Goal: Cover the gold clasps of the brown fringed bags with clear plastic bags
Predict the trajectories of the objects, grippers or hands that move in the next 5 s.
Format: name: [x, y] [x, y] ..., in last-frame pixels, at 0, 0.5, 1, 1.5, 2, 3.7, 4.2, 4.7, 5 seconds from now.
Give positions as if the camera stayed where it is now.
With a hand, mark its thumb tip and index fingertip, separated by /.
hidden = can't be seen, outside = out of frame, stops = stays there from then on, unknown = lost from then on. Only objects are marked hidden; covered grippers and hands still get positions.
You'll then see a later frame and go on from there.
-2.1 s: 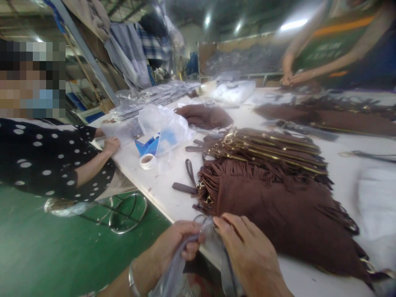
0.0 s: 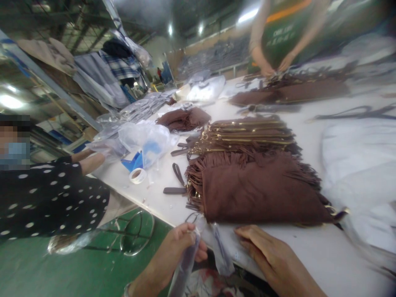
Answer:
brown fringed bag: [260, 190] [260, 190] [260, 190] [260, 190] [260, 190] [247, 202] [286, 169] hidden hidden
left hand: [199, 232]/[199, 231] [200, 229]/[205, 240] [200, 228]/[202, 239] [201, 248]/[204, 240] [191, 265]/[193, 265] unknown
right hand: [248, 243]/[236, 239] [246, 244]/[234, 240] [246, 243]/[236, 241] [246, 243]/[236, 240] [229, 254]/[213, 238] [273, 222]/[261, 223] [381, 134]/[356, 150] [373, 120]/[344, 126] [239, 192]/[228, 185]

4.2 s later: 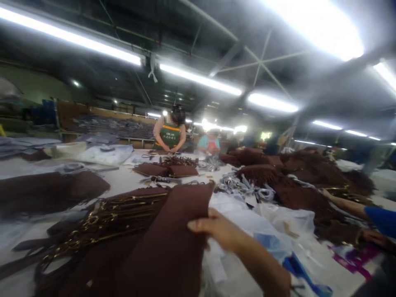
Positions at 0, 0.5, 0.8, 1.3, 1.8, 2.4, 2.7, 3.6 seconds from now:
brown fringed bag: hidden [130, 278] [134, 273] [126, 276] [135, 289] outside outside outside
right hand: [191, 218]/[189, 224] [193, 205]/[188, 206] outside [134, 296]/outside outside outside outside outside

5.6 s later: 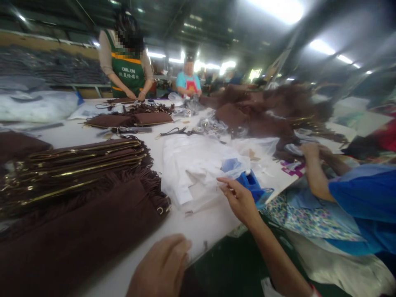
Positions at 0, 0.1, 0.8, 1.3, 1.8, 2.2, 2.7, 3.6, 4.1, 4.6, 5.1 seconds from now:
large translucent plastic bag: [213, 169] [213, 169] [206, 159] [199, 148] [191, 145] [191, 147] [190, 146] [201, 153] hidden hidden hidden
small clear plastic bag: hidden hidden hidden hidden hidden hidden hidden [204, 179] [193, 190] [145, 251] outside
left hand: [185, 263]/[192, 249] [206, 240]/[215, 230] [203, 185]/[208, 172] [198, 171]/[200, 172] [195, 169]/[198, 170] [195, 170]/[198, 171] [197, 168]/[197, 169] [196, 175]/[198, 168] [197, 189]/[194, 190] [141, 240]/[146, 252] outside
right hand: [225, 187]/[219, 181] [223, 180]/[218, 171] [224, 170]/[222, 160] [221, 189]/[215, 183] [210, 190]/[202, 185] [207, 192]/[200, 181] [198, 186]/[194, 184] [205, 166]/[209, 170] [193, 180]/[198, 188] [146, 244]/[156, 228] outside

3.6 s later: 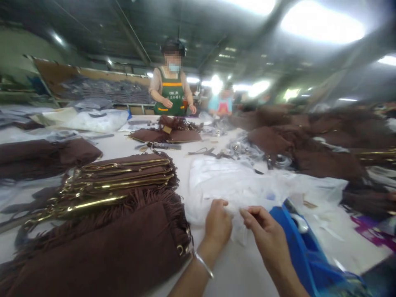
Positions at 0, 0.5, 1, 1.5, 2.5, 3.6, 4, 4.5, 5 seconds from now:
large translucent plastic bag: [241, 194] [185, 210] stops
small clear plastic bag: [239, 224] [230, 249] outside outside hidden hidden hidden outside outside
left hand: [227, 213]/[230, 204] [235, 249]/[232, 249] outside unknown
right hand: [244, 211]/[247, 215] [233, 236]/[237, 247] outside outside outside outside outside outside outside

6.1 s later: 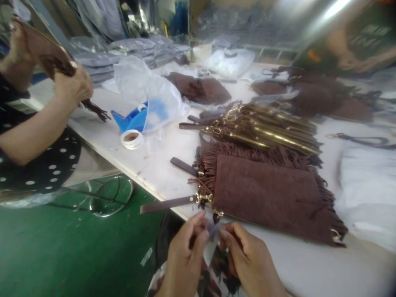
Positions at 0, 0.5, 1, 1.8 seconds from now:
small clear plastic bag: [211, 239] [214, 246] [219, 251] [225, 240]
left hand: [206, 231]/[205, 214] [212, 235]/[221, 219] [222, 236]/[223, 222] [212, 217]/[219, 221]
right hand: [221, 229]/[221, 244] [224, 232]/[221, 246] [226, 231]/[229, 251] [232, 224]/[233, 244]

